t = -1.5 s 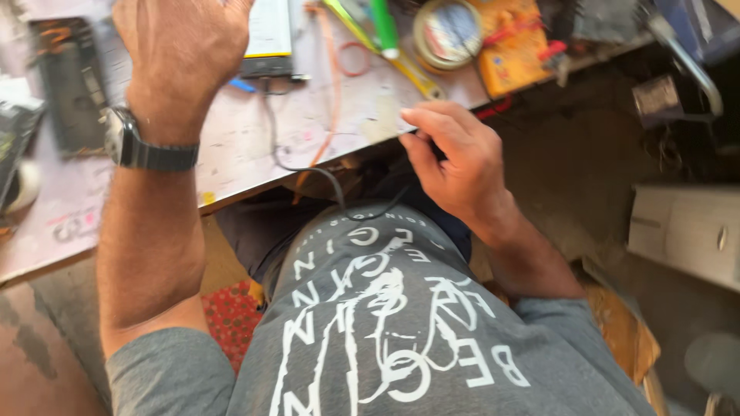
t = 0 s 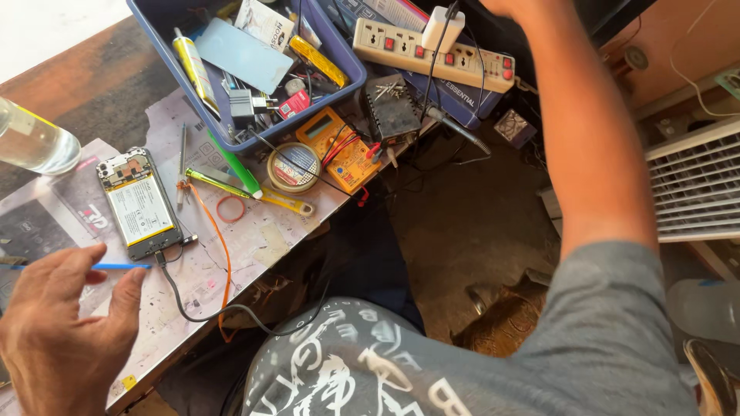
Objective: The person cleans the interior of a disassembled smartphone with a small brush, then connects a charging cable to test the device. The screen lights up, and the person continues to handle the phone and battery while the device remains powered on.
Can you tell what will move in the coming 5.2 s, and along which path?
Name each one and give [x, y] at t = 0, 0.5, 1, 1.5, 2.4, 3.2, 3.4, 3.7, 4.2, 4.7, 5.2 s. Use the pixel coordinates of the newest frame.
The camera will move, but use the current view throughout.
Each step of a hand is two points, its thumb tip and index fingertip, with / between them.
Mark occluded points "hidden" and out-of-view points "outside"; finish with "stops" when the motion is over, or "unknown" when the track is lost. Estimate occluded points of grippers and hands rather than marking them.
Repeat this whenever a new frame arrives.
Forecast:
opened smartphone with exposed battery: [140, 205] [140, 205] [140, 205] [140, 205] [140, 205] [140, 205] [140, 205] [140, 205] [188, 185] [199, 190] [236, 230]
red smartphone with black screen: hidden hidden hidden [544, 33] [286, 169] [116, 254] [63, 281] outside outside [42, 281] [123, 256]
dark charging cable with tethered adapter: [185, 312] [185, 312] [185, 312] [185, 312] [185, 312] [185, 312] [185, 312] [185, 312] [244, 209] [227, 210] [273, 229]
thin black charger cable: hidden hidden hidden [553, 81] [365, 203] [445, 207] hidden hidden hidden hidden hidden
left hand: [132, 277]/[96, 258] [125, 322]/[89, 309] [162, 267]/[138, 240] [279, 244]/[263, 205] [257, 152]/[300, 134] unknown

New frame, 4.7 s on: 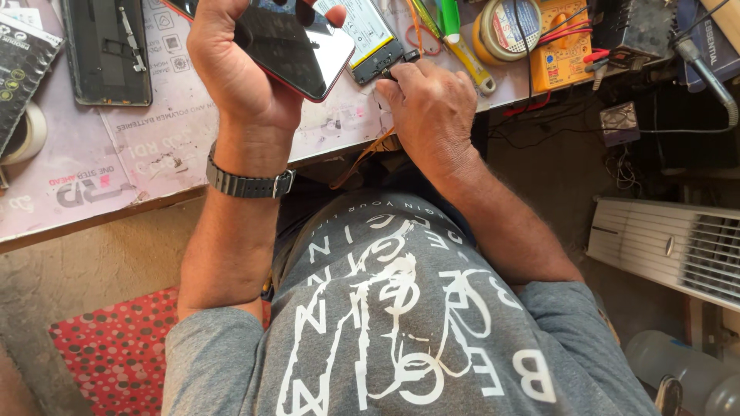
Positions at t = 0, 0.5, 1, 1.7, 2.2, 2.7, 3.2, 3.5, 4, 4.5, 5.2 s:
opened smartphone with exposed battery: [368, 37] [396, 100] [406, 108] [398, 115] [366, 87] [366, 87] [366, 87] [366, 87] [342, 85] [334, 72] [323, 67]
red smartphone with black screen: [283, 42] [349, 62] [375, 77] [374, 71] [327, 57] [214, 96] [199, 94] stops
dark charging cable with tethered adapter: [387, 74] [425, 118] [436, 124] [458, 126] [446, 119] [439, 121] [438, 126] [428, 100] [413, 58] [416, 65] [405, 62]
left hand: outside [314, 10]/[339, 8] [346, 28]/[365, 22] [318, 20]/[351, 14] [259, 5]/[291, 0] [187, 61]/[167, 33] [180, 87]/[143, 66] [341, 147]/[336, 132] [330, 134]/[330, 123] [341, 91]/[335, 75] [333, 91]/[330, 72]
right hand: [377, 88]/[396, 76] [417, 126]/[427, 113] [414, 122]/[424, 110] [439, 132]/[453, 114] [432, 131]/[444, 111] [429, 130]/[438, 115] [424, 134]/[432, 114] [388, 125]/[392, 100] [363, 142]/[385, 85] [380, 117]/[404, 76] [392, 83]/[391, 65]

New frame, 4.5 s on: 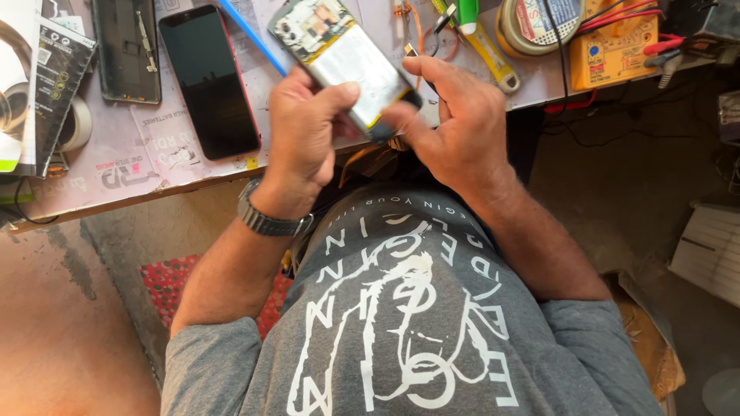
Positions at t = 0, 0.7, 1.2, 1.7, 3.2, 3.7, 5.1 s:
opened smartphone with exposed battery: [345, 64] [339, 58] [344, 62] [343, 54] [341, 47] [342, 69] [339, 28]
dark charging cable with tethered adapter: [416, 58] [406, 53] [416, 53] [425, 53] [395, 36] [396, 39] [411, 29]
left hand: [352, 84]/[348, 67] [346, 84]/[345, 64] [348, 85]/[344, 58] [348, 72]/[345, 49] [337, 85]/[312, 78] [341, 158]/[329, 127] [333, 71]/[289, 35]
right hand: [389, 112]/[414, 69] [402, 75]/[400, 57] [452, 22]/[439, 10] [407, 66]/[413, 38] [352, 110]/[381, 54] [364, 130]/[382, 79] [399, 60]/[414, 26]

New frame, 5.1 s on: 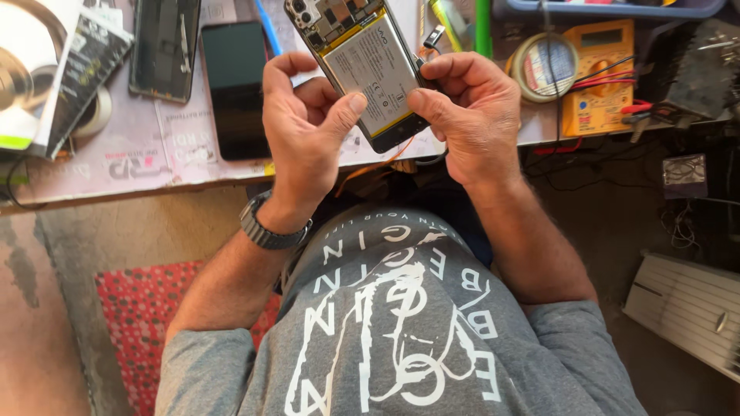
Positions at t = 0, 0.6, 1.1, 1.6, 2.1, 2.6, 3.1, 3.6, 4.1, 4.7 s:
opened smartphone with exposed battery: [364, 64] [356, 40] [365, 42] [360, 56] [360, 50] [362, 46] [364, 47] [361, 46] [359, 43] [365, 41]
dark charging cable with tethered adapter: [425, 72] [443, 93] [426, 109] [450, 129] [440, 129] [410, 121] [411, 114] [416, 114] [421, 110] [447, 88]
left hand: [357, 98]/[321, 64] [366, 43]/outside [361, 40]/outside [367, 68]/[357, 25] [371, 61]/[355, 17] [367, 60]/[347, 15] [369, 56]/[349, 13] [373, 59]/[348, 12] [377, 56]/[344, 11] [388, 60]/outside
right hand: [413, 96]/[428, 70] [443, 104]/[460, 69] [415, 116]/[426, 103] [429, 120]/[451, 103] [419, 131]/[435, 108] [392, 124]/[406, 107] [393, 116]/[405, 99] [399, 112]/[408, 97] [401, 108]/[414, 94] [428, 98]/[444, 71]

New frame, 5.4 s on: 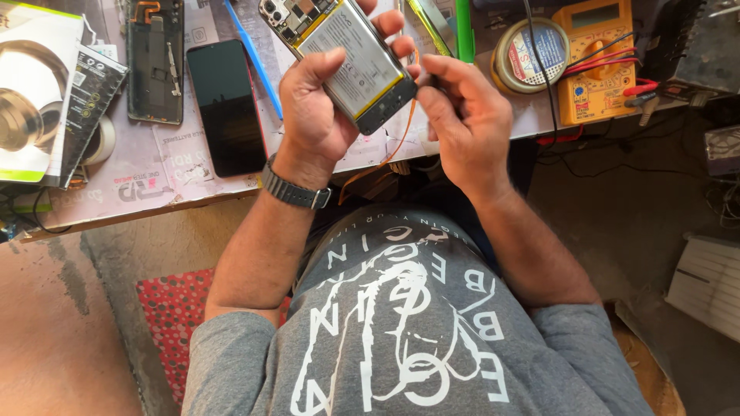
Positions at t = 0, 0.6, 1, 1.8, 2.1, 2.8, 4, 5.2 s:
opened smartphone with exposed battery: [345, 58] [339, 59] [343, 59] [334, 59] [337, 63] [328, 57] [328, 58] [332, 63]
dark charging cable with tethered adapter: [430, 83] [405, 121] [402, 120] [394, 112] [392, 115] [393, 109] [407, 117] [407, 122]
left hand: [336, 56]/[366, 11] [320, 42]/[356, 15] [321, 40]/[356, 16] [324, 47]/[349, 9] [329, 51]/[352, 10] [321, 52]/[337, 2] [327, 55]/[351, 14] [330, 63]/[356, 22]
right hand: [424, 98]/[430, 67] [387, 126]/[400, 110] [389, 122]/[392, 108] [402, 116]/[396, 108] [402, 117]/[399, 111] [398, 112]/[396, 108] [388, 117]/[403, 99] [389, 119]/[401, 112]

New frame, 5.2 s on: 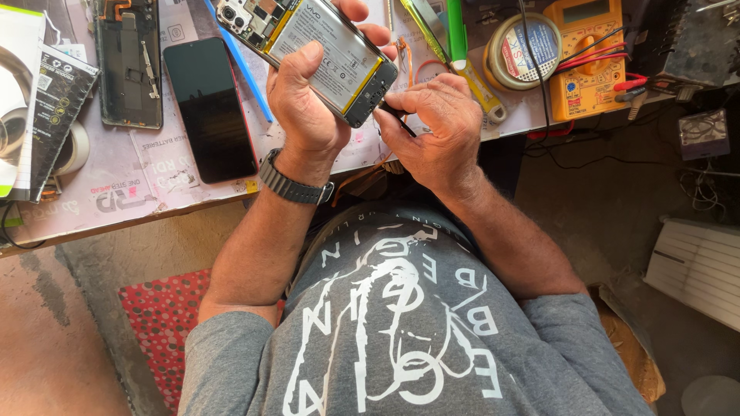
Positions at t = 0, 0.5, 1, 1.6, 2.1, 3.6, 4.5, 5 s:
opened smartphone with exposed battery: [316, 52] [317, 51] [319, 53] [319, 54] [322, 54] [319, 55] [324, 57] [343, 51]
dark charging cable with tethered adapter: [395, 114] [396, 114] [397, 115] [397, 117] [397, 118] [388, 111] [389, 114] [427, 114]
left hand: [314, 51]/[340, 7] [315, 48]/[344, 8] [315, 49]/[350, 9] [316, 50]/[349, 11] [318, 50]/[352, 11] [321, 52]/[353, 20] [325, 55]/[360, 25] [339, 57]/[383, 13]
right hand: [377, 111]/[389, 104] [379, 111]/[390, 102] [378, 112]/[391, 104] [380, 112]/[393, 107] [381, 112]/[394, 110] [379, 117]/[395, 107] [377, 117]/[394, 109] [402, 128]/[427, 92]

